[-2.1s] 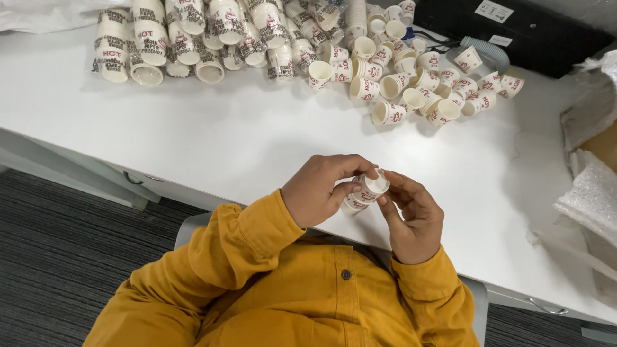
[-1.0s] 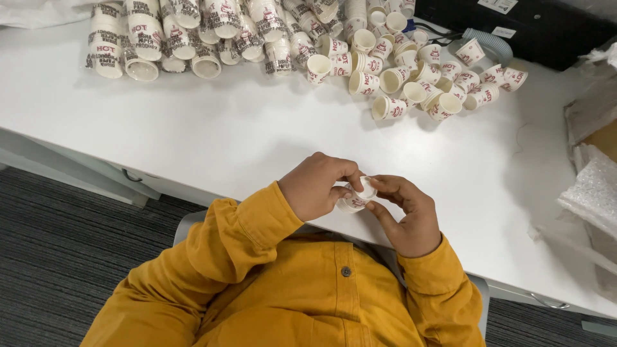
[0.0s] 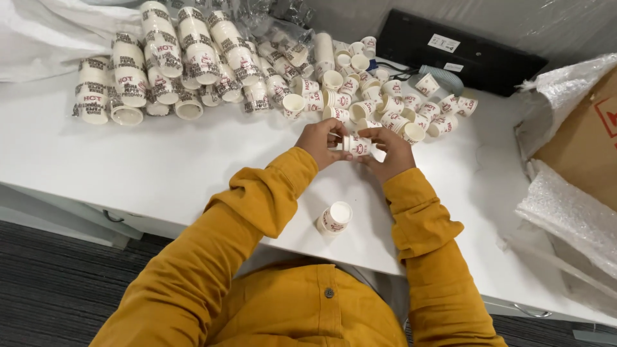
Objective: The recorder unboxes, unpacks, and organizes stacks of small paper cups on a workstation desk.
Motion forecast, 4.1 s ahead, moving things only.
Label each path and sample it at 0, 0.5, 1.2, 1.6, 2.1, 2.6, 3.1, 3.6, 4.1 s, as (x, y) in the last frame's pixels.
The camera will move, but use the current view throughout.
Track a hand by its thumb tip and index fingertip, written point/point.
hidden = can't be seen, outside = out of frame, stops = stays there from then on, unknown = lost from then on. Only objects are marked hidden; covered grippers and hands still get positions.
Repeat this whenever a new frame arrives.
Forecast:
small white paper cup with red print: (359, 146) (375, 174) (361, 208) (340, 220) (337, 225) stops
small white paper cup with red print: (347, 145) (324, 155) (325, 157) (325, 157) (325, 157) (325, 157) (328, 147) (349, 169) (360, 196)
left hand: (350, 159)/(344, 137) (348, 159)/(337, 139) (360, 238)/(350, 194) (332, 228)/(339, 201) (327, 230)/(336, 210) (318, 225)/(332, 213) (324, 155)/(326, 134) (335, 171)/(345, 151) (351, 200)/(358, 168)
right hand: (359, 161)/(361, 135) (378, 187)/(380, 155) (379, 211)/(382, 187) (351, 229)/(355, 203) (347, 234)/(348, 209) (347, 240)/(346, 210) (343, 162)/(338, 140) (363, 179)/(365, 153) (351, 209)/(379, 186)

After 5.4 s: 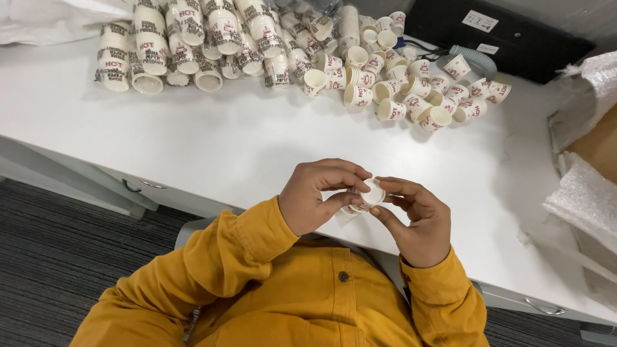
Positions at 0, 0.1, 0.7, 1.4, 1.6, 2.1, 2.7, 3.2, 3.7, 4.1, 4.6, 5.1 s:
small white paper cup with red print: (369, 194) (368, 194) (356, 203) (356, 200) (356, 200) (356, 200) (356, 200) hidden hidden hidden hidden hidden
small white paper cup with red print: (390, 110) (390, 110) (390, 110) (391, 111) (386, 112) (390, 155) (393, 179) (367, 187) (357, 197) (352, 193) (359, 191) (359, 191)
small white paper cup with red print: (314, 82) (314, 82) (314, 82) (314, 82) (314, 82) (314, 82) (314, 82) (314, 82) (314, 82) (314, 82) (318, 75) (366, 126)
left hand: (357, 199)/(366, 189) (355, 199)/(366, 189) (346, 206)/(350, 198) (369, 127)/(370, 99) (375, 130)/(381, 101) (383, 163)/(382, 143) (376, 188)/(380, 168) (356, 198)/(367, 169) (346, 208)/(360, 188) (336, 193)/(357, 176) (326, 111)/(331, 85) (345, 133)/(351, 119)
right hand: (373, 209)/(382, 184) (372, 210)/(381, 184) (363, 221)/(367, 195) (394, 130)/(402, 102) (389, 131)/(396, 105) (403, 165)/(401, 143) (403, 189)/(400, 158) (381, 199)/(383, 178) (372, 208)/(370, 192) (378, 201)/(370, 185) (377, 162)/(364, 139) (393, 166)/(396, 126)

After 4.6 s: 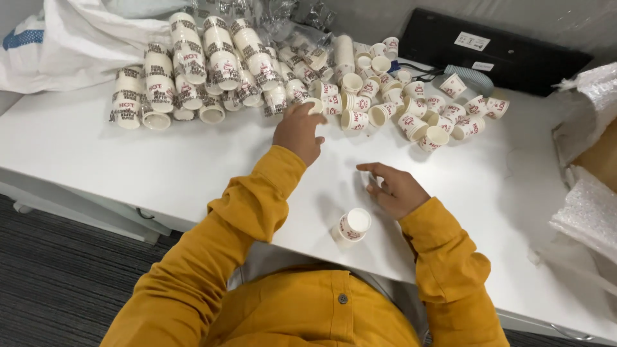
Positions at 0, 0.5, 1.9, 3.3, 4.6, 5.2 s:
small white paper cup with red print: (310, 107) (356, 158) (360, 225) (351, 232) (359, 225) (359, 225)
small white paper cup with red print: (355, 120) (355, 120) (355, 120) (355, 120) (359, 123) (412, 133)
small white paper cup with red print: hidden hidden hidden hidden (349, 124) (353, 137)
left hand: (322, 140)/(324, 115) (336, 166)/(341, 152) (344, 222)/(362, 205) (343, 240)/(352, 221) (351, 130)/(339, 123) (339, 140)/(332, 135)
right hand: (374, 187)/(360, 166) (386, 196)/(387, 156) (372, 232)/(371, 208) (358, 246)/(361, 220) (368, 149)/(376, 128) (406, 141)/(411, 124)

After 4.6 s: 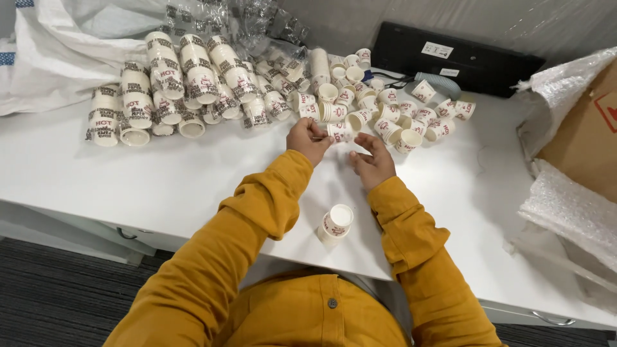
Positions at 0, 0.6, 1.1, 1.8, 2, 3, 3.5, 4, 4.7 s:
small white paper cup with red print: (339, 132) (390, 139) (399, 200) (355, 217) (354, 217) (345, 223) (345, 223) (345, 223) hidden
small white paper cup with red print: (329, 133) (334, 146) (307, 154) (307, 154) (307, 154) (307, 154) (318, 146) (356, 201) (348, 224)
left hand: (331, 139)/(320, 133) (321, 149)/(314, 144) (343, 197)/(345, 175) (340, 234)/(358, 196) (335, 228)/(360, 196) (303, 208)/(331, 182) (318, 157)/(327, 136) (353, 213)/(354, 185) (335, 227)/(354, 207)
right hand: (349, 157)/(356, 137) (384, 148)/(388, 131) (403, 219)/(397, 181) (368, 229)/(369, 205) (363, 234)/(363, 206) (361, 235)/(367, 195) (352, 192)/(347, 166) (365, 217)/(370, 187) (352, 239)/(359, 205)

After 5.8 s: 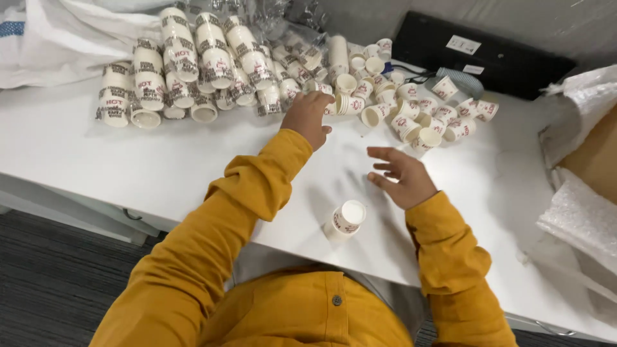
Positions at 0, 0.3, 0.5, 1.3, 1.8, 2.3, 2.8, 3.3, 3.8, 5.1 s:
small white paper cup with red print: (328, 105) (324, 105) (340, 122) (383, 230) (362, 220) (356, 216) (349, 218) (348, 220) (344, 231) (344, 231)
small white paper cup with red print: (425, 140) (425, 140) (425, 140) (425, 140) (425, 140) (425, 140) (425, 140) (425, 140) (423, 152) (365, 214)
left hand: (329, 130)/(333, 101) (318, 121)/(324, 98) (331, 134)/(333, 109) (370, 240)/(370, 206) (350, 226)/(365, 202) (340, 219)/(362, 200) (341, 228)/(350, 207) (336, 235)/(350, 199) (324, 256)/(326, 181) (349, 218)/(365, 202)
right hand: (372, 177)/(371, 152) (375, 184)/(374, 158) (385, 176)/(389, 146) (389, 233)/(401, 245) (376, 230)/(387, 205) (367, 227)/(373, 203) (360, 231)/(360, 207) (366, 229)/(370, 201) (423, 161)/(430, 154) (378, 244)/(387, 213)

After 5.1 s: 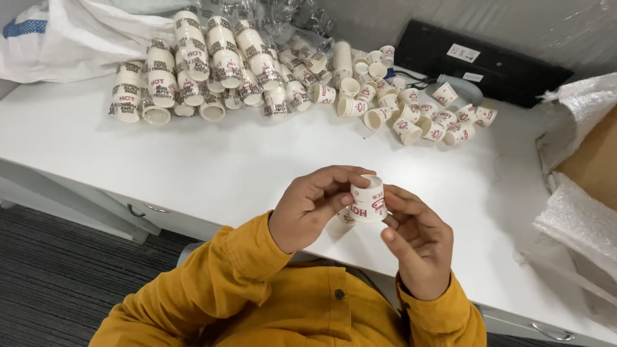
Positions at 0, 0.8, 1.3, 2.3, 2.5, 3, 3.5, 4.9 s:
small white paper cup with red print: (407, 131) (407, 131) (407, 131) (417, 132) (403, 129) (356, 113) (349, 167) (345, 203)
small white paper cup with red print: hidden hidden hidden hidden (395, 122) (400, 146) (403, 153) (403, 153)
left hand: (351, 201)/(367, 185) (353, 205)/(360, 179) (340, 206)/(352, 188) (321, 172)/(317, 160) (340, 161)/(332, 132) (353, 124)/(358, 93) (344, 181)/(362, 147) (337, 214)/(356, 191)
right hand: (378, 228)/(388, 198) (376, 211)/(389, 187) (363, 216)/(367, 196) (407, 149)/(425, 127) (398, 148)/(410, 123) (389, 160)/(401, 140) (401, 161)/(419, 139) (355, 222)/(364, 196)

